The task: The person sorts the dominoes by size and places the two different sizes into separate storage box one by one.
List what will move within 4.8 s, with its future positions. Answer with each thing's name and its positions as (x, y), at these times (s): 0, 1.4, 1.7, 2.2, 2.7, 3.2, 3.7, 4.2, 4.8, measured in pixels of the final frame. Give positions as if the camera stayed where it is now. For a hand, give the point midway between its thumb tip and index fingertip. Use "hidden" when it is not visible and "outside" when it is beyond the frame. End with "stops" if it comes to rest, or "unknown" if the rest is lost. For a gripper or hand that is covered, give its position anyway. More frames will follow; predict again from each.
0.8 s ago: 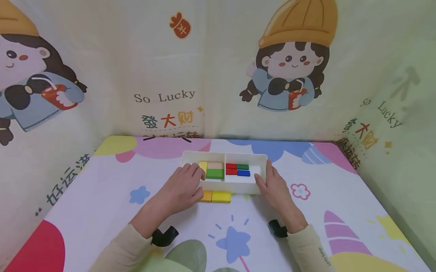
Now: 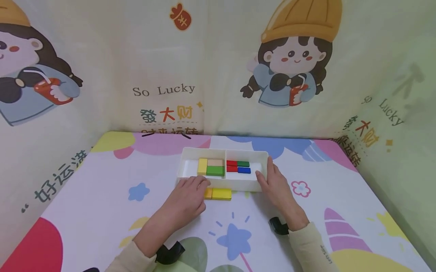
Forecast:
orange domino: (207, 193) (206, 200) (203, 203) (203, 203) (203, 206) (205, 202) (201, 193) (195, 181) (192, 170)
left hand: (205, 192) (201, 202) (199, 204) (203, 203) (204, 209) (207, 205) (203, 196) (197, 186) (193, 174)

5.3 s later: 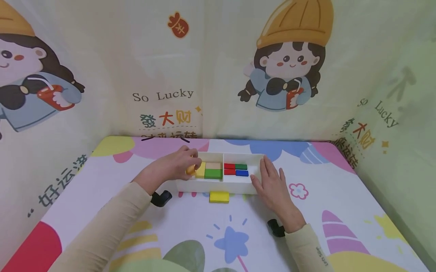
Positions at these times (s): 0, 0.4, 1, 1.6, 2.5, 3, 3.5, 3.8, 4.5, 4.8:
left hand: (191, 176) (188, 175) (188, 178) (193, 171) (209, 191) (218, 205) (219, 202) (222, 204) stops

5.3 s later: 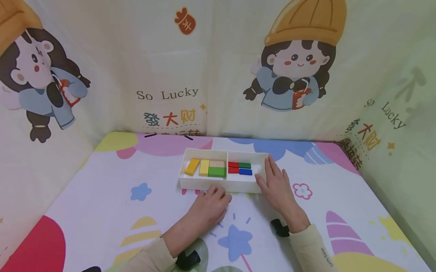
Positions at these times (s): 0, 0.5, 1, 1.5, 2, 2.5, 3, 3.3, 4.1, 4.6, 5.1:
bright yellow domino: (225, 198) (223, 201) (222, 205) hidden hidden hidden hidden hidden hidden hidden (220, 180)
left hand: (228, 207) (226, 207) (224, 204) (223, 206) (222, 205) (220, 194) (218, 178) (218, 172) (223, 178) (223, 175) (218, 175)

